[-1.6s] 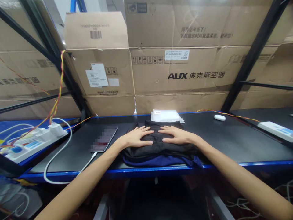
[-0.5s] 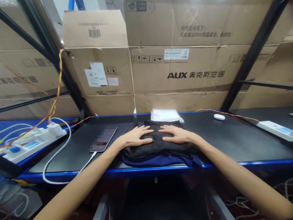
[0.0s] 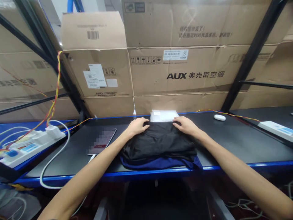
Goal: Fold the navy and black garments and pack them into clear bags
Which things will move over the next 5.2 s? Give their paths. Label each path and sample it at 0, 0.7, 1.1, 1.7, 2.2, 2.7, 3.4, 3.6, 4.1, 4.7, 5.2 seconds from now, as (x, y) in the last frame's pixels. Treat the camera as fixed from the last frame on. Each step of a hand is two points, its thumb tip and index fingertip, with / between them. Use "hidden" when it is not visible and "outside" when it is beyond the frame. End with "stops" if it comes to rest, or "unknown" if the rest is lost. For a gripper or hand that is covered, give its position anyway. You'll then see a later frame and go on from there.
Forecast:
black garment: (158, 140) (159, 142) (160, 144) (159, 146) (158, 138) (154, 138) (155, 137) (165, 137) (164, 136) (167, 134) (183, 140)
left hand: (149, 126)/(149, 121) (145, 130)/(149, 131) (144, 141)/(148, 136) (130, 159)/(133, 154) (135, 134)/(133, 136) (129, 137)/(119, 141) (143, 126)/(144, 124) (160, 136)/(162, 132) (153, 131)/(149, 131) (153, 132)/(149, 131) (180, 144)/(182, 138)
right hand: (174, 124)/(171, 121) (180, 133)/(175, 131) (180, 137)/(175, 134) (185, 141)/(183, 144) (181, 136)/(183, 135) (171, 139)/(169, 134) (162, 147)/(157, 139) (171, 141)/(168, 135) (178, 140)/(173, 132) (185, 138)/(180, 129) (193, 141)/(187, 134)

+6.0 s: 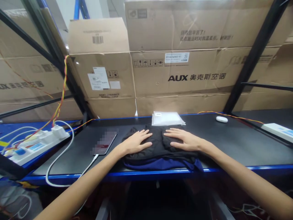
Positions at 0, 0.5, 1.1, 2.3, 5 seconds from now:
black garment: (172, 141) (173, 140) (173, 141) (174, 131) (158, 128)
clear plastic bag with label: (167, 118) (167, 118) (168, 119) (153, 126) (156, 126)
left hand: (151, 144)/(152, 134) (164, 127)/(166, 120) (158, 121)/(160, 120) (152, 135)/(155, 133) (147, 136)/(151, 137)
right hand: (171, 145)/(164, 135) (172, 144)/(165, 134) (172, 144)/(165, 134) (176, 135)/(168, 127) (158, 131)/(153, 127)

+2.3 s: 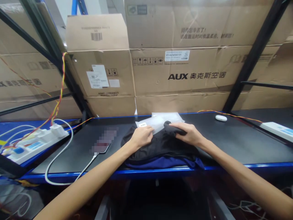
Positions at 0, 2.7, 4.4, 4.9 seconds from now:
black garment: (174, 130) (158, 127) (153, 127) (155, 126)
left hand: (151, 133)/(155, 132) (146, 135)/(151, 136) (138, 129)/(146, 125) (151, 133)/(156, 132)
right hand: (175, 134)/(168, 126) (157, 129)/(153, 126) (167, 133)/(163, 131) unknown

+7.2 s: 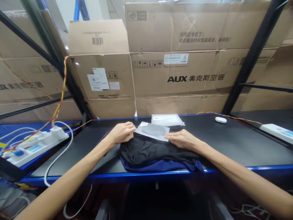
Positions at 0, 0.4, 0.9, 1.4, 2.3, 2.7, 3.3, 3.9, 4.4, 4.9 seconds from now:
black garment: (154, 130) (157, 130) (139, 121) (143, 120) (140, 120) stops
black garment: (158, 148) (158, 148) (158, 148) (158, 148) (158, 148) (159, 144) (159, 147) (159, 150) (158, 151) (156, 141)
clear plastic bag with label: (153, 131) (156, 131) (137, 122) stops
left hand: (133, 132)/(133, 134) (147, 137)/(155, 130) (138, 128)/(137, 122) (145, 126)/(145, 121) (153, 138)/(154, 131) (150, 129)/(150, 129) (147, 137)/(152, 137) (145, 156)/(147, 151) (138, 164)/(140, 161) (138, 135)/(137, 136)
right hand: (171, 139)/(165, 139) (170, 139)/(164, 138) (168, 140)/(165, 141) (167, 137)/(165, 140) (165, 140)/(160, 133) (172, 130)/(170, 131) (177, 137)/(172, 136) (179, 150)/(174, 147) (182, 150)/(178, 149) (177, 138)/(175, 137)

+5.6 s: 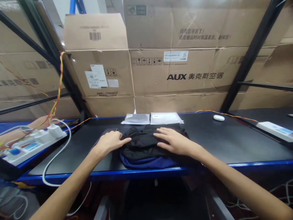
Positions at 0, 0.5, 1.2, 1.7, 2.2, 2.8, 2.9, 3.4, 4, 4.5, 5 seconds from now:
black garment: (150, 138) (148, 138) (164, 139) (163, 138) (165, 137) (183, 140) (183, 141) (172, 141) (172, 142) (173, 141) (172, 139)
clear plastic bag with label: (166, 118) (166, 118) (166, 118) (166, 118) (166, 118) (166, 118) (166, 118) (166, 118) (166, 118) (164, 119) (157, 123)
left hand: (130, 138)/(118, 144) (126, 135)/(124, 137) (162, 143)/(161, 140) (153, 131)/(147, 134) (150, 136)/(145, 137) (187, 147)/(185, 138) (189, 150)/(185, 137) (155, 143)/(154, 133) (156, 132)/(157, 127) (153, 129)/(158, 126) (152, 133)/(155, 134)
right hand: (159, 145)/(155, 135) (156, 149)/(151, 139) (170, 140)/(166, 135) (173, 142)/(168, 134) (175, 144)/(170, 137) (192, 141)/(187, 136) (192, 141)/(187, 136) (174, 148)/(165, 135) (173, 150)/(164, 136) (176, 150)/(164, 135) (177, 142)/(165, 136)

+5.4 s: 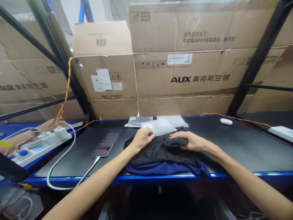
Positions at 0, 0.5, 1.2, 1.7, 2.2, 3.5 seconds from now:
black garment: (176, 142) (178, 136) (168, 143) (165, 142) (162, 135) (163, 131)
clear plastic bag with label: (159, 126) (159, 127) (163, 127) (164, 127) (165, 126) (163, 128)
left hand: (154, 134)/(154, 136) (154, 135)/(156, 130) (155, 137)/(160, 131) (154, 135)/(156, 134) stops
right hand: (182, 147)/(170, 139) (181, 139)/(174, 133) (172, 156)/(159, 143) (166, 150)/(157, 138) (160, 135)/(161, 133) (164, 134)/(160, 133)

